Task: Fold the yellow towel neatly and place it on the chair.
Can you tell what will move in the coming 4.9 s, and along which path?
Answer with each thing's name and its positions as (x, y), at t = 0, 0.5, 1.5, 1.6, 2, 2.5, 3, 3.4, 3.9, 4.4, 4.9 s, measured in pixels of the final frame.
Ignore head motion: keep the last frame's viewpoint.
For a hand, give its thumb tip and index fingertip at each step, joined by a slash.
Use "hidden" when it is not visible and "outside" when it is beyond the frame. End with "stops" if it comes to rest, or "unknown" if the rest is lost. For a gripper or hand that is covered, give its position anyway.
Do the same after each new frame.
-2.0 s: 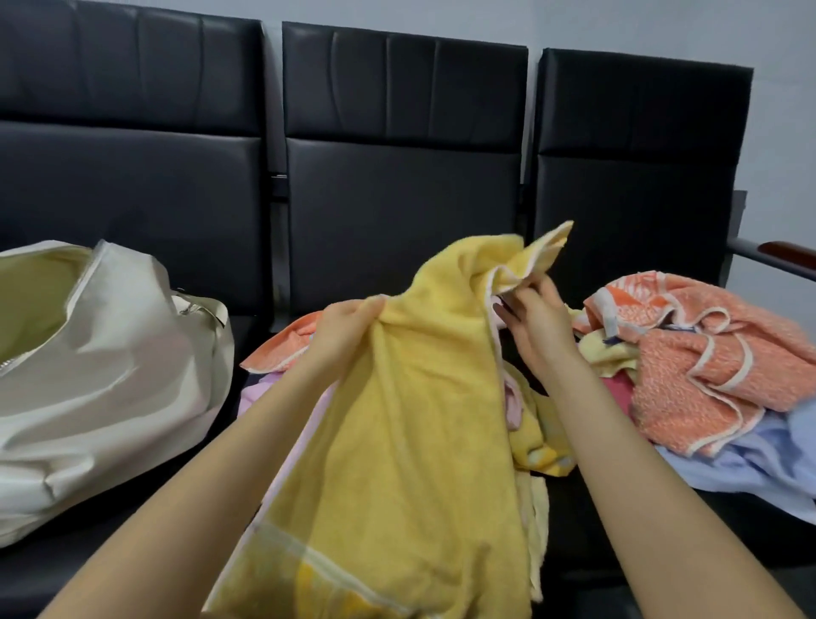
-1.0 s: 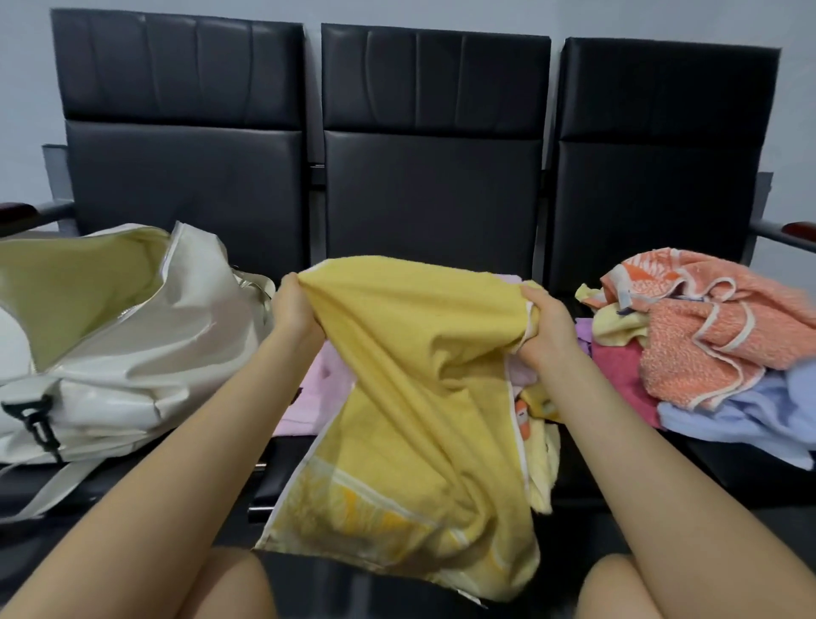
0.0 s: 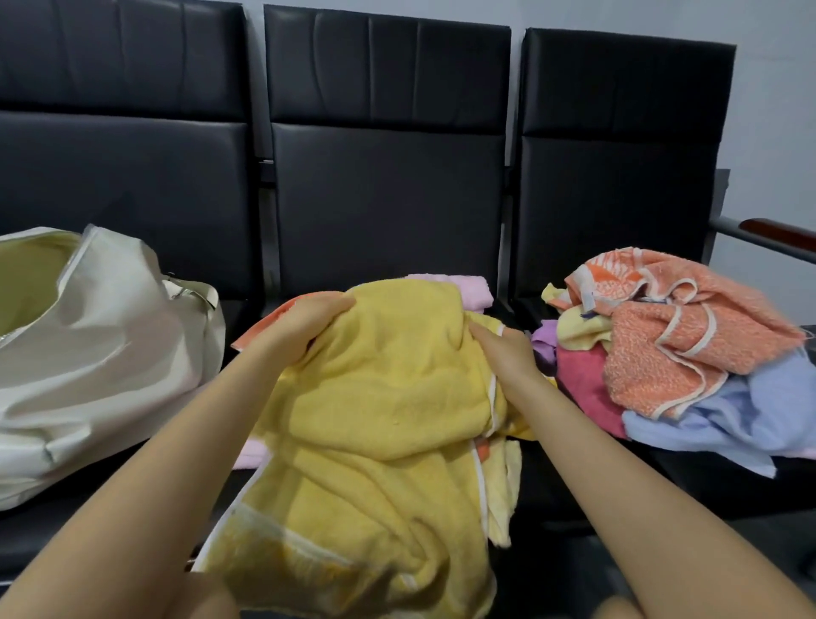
yellow towel with patterned border: (376, 440) (364, 450) (383, 429) (384, 430) (374, 462) (363, 473) (392, 422) (397, 395) (390, 404) (375, 383) (393, 390)
left hand: (357, 294)/(361, 302) (256, 300)/(262, 326) (278, 264)/(282, 255) (277, 267)/(281, 253) (292, 334)/(302, 318) (260, 577)/(278, 513) (305, 354)/(287, 369) (294, 336)/(282, 350) (293, 367)/(294, 368) (353, 390)/(363, 391) (342, 362)/(340, 360)
right hand: (472, 321)/(469, 334) (473, 343)/(472, 344) (500, 307)/(494, 301) (493, 310)/(490, 307) (478, 328)/(492, 302) (413, 578)/(403, 483) (452, 353)/(457, 345) (268, 464)/(327, 422) (326, 457)/(323, 474) (388, 371)/(374, 380) (463, 384)/(447, 387)

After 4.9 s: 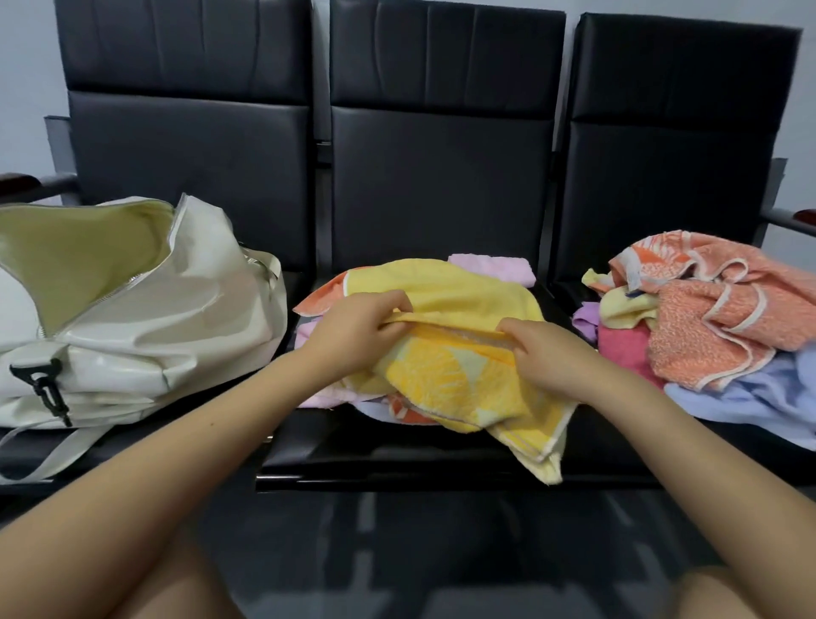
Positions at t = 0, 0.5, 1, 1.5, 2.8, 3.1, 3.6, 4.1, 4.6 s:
yellow towel with patterned border: (453, 345) (447, 333) (451, 335) (457, 381) (453, 402) (454, 397) (454, 405) (455, 408) (470, 262)
left hand: (409, 316)/(407, 316) (360, 314)/(347, 331) (354, 297)/(355, 293) (361, 342)/(357, 361) (364, 305)/(367, 315) (367, 309)/(366, 325) (364, 314)/(366, 328) (355, 330)/(341, 353) (297, 87)/(306, 88)
right hand: (516, 344)/(500, 346) (524, 315)/(545, 335) (516, 317)/(515, 322) (540, 348)/(544, 358) (543, 299)/(541, 309) (548, 282)/(543, 287) (526, 313)/(529, 310) (529, 327)/(527, 341) (669, 32)/(663, 66)

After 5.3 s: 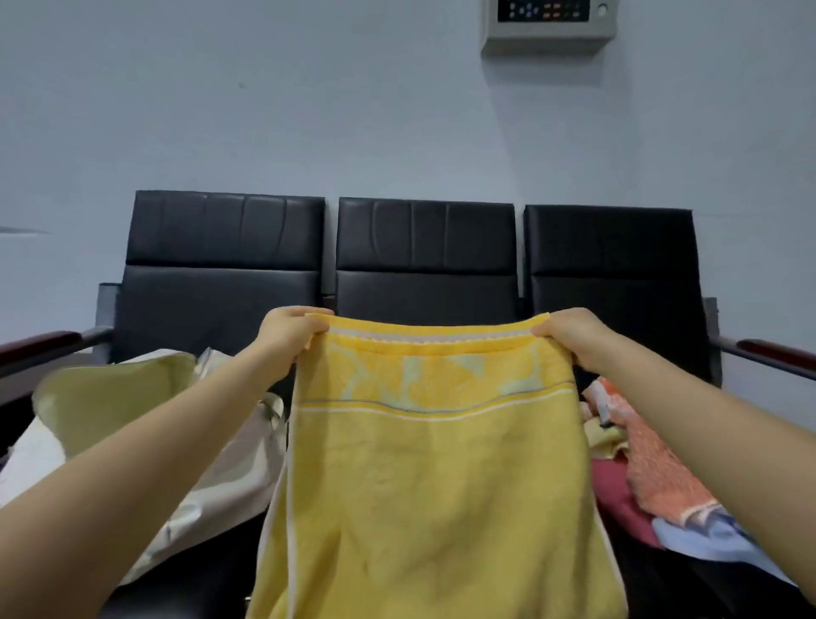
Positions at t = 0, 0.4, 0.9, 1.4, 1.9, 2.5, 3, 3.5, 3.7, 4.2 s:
yellow towel with patterned border: (436, 472) (431, 518) (433, 537) (436, 521) (427, 520) (430, 519) (427, 518) (427, 520) (432, 515) (429, 484)
left hand: (327, 319)/(334, 310) (345, 378)/(347, 369) (345, 460)/(332, 467) (338, 606)/(298, 604) (287, 567)/(288, 568) (299, 616)/(280, 602) (287, 589)/(273, 600) outside/(257, 600) (335, 613)/(334, 584) (358, 517)/(336, 515)
right hand: (534, 336)/(536, 336) (524, 387)/(523, 385) (453, 452)/(469, 422) outside/(384, 585) outside/(380, 581) outside/(381, 578) outside/(380, 581) outside/(371, 599) outside/(373, 606) (463, 533)/(449, 521)

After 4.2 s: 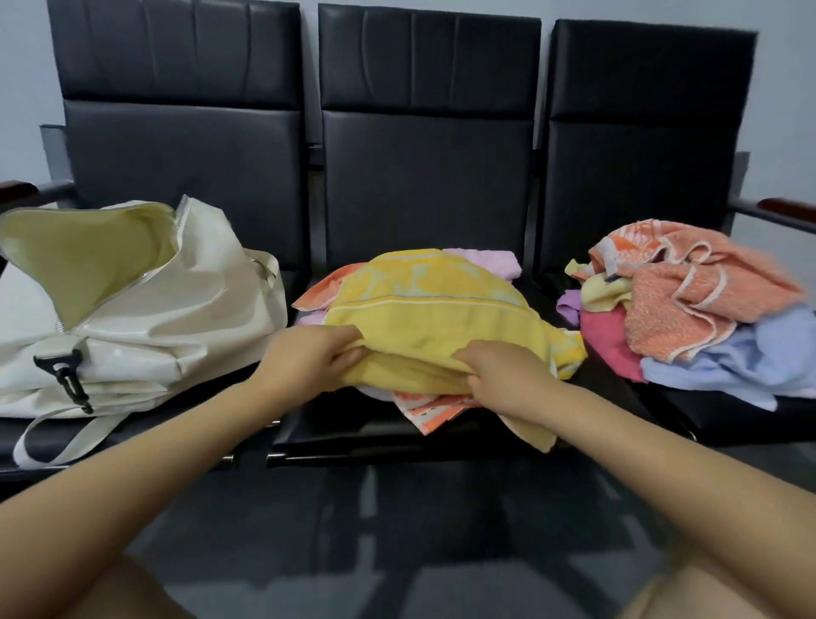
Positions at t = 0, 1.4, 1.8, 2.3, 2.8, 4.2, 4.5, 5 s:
yellow towel with patterned border: (433, 325) (450, 352) (440, 349) (448, 347) (435, 341) (365, 332) (347, 344) (348, 343)
left hand: (365, 352)/(342, 353) (349, 293)/(353, 308) (349, 295)/(347, 301) (379, 304)/(371, 291) (434, 318)/(448, 315) (371, 293)/(370, 311) (325, 325)/(325, 330) (323, 328)/(319, 326)
right hand: (465, 368)/(451, 360) (567, 301)/(558, 322) (532, 320)/(531, 333) (544, 311)/(542, 324) (498, 289)/(492, 284) (391, 336)/(371, 309) (346, 346)/(359, 298) (331, 351)/(348, 342)

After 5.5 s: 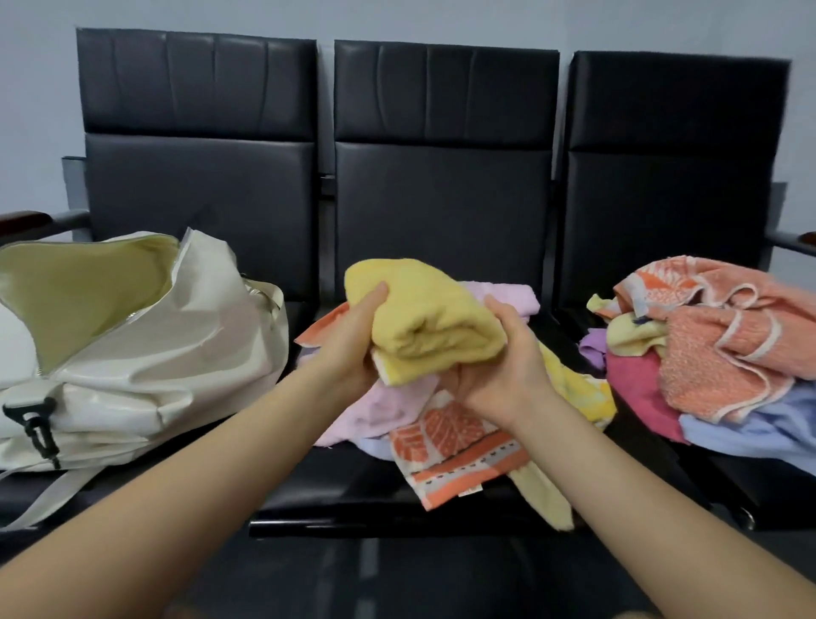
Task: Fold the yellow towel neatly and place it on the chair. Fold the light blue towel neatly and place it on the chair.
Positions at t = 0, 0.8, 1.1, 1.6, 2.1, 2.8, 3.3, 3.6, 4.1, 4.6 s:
yellow towel with patterned border: (423, 316) (495, 268) (498, 285) stops
small light blue towel: (433, 331) (433, 331) (433, 331) (436, 312) (416, 359) (433, 427) (456, 386) (449, 389) (452, 417) (426, 439)
left hand: (382, 284)/(399, 301) (466, 268)/(458, 254) (465, 274)/(457, 269) (383, 287)/(387, 282) (367, 312)/(361, 332) (385, 330)/(379, 337) (358, 295)/(373, 299) (359, 304)/(371, 315) (353, 366)/(353, 375) (322, 356)/(328, 378)
right hand: (473, 301)/(437, 317) (517, 266)/(524, 254) (520, 287)/(544, 288) (446, 337)/(460, 324) (449, 379)/(439, 383) (476, 392)/(497, 393) (514, 310)/(511, 309) (500, 322)/(494, 324) (489, 371)/(520, 392) (511, 414)/(508, 414)

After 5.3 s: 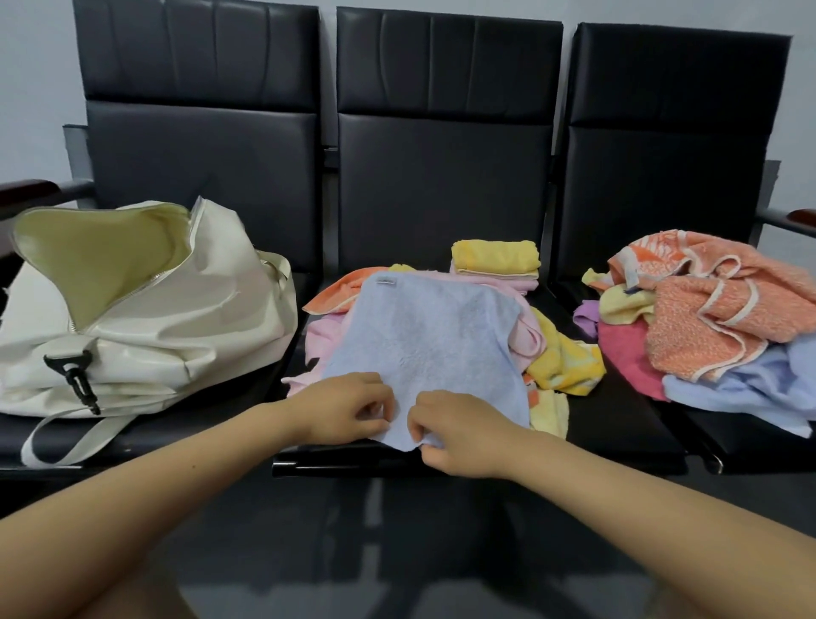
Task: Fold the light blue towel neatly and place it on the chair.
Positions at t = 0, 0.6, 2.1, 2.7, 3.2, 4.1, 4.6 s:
small light blue towel: (431, 355) (429, 350) (430, 359) (440, 359) (443, 357) (416, 359) (363, 356)
left hand: (388, 424)/(387, 418) (378, 399)/(368, 406) (349, 311)/(347, 335) (408, 318)/(405, 308) (434, 352)/(438, 342) (401, 341)/(389, 312) (360, 324)/(374, 335)
right hand: (419, 440)/(414, 432) (445, 418)/(443, 421) (514, 311)/(513, 316) (505, 333)/(524, 341) (493, 331)/(493, 328) (430, 353)/(441, 365) (385, 322)/(369, 331)

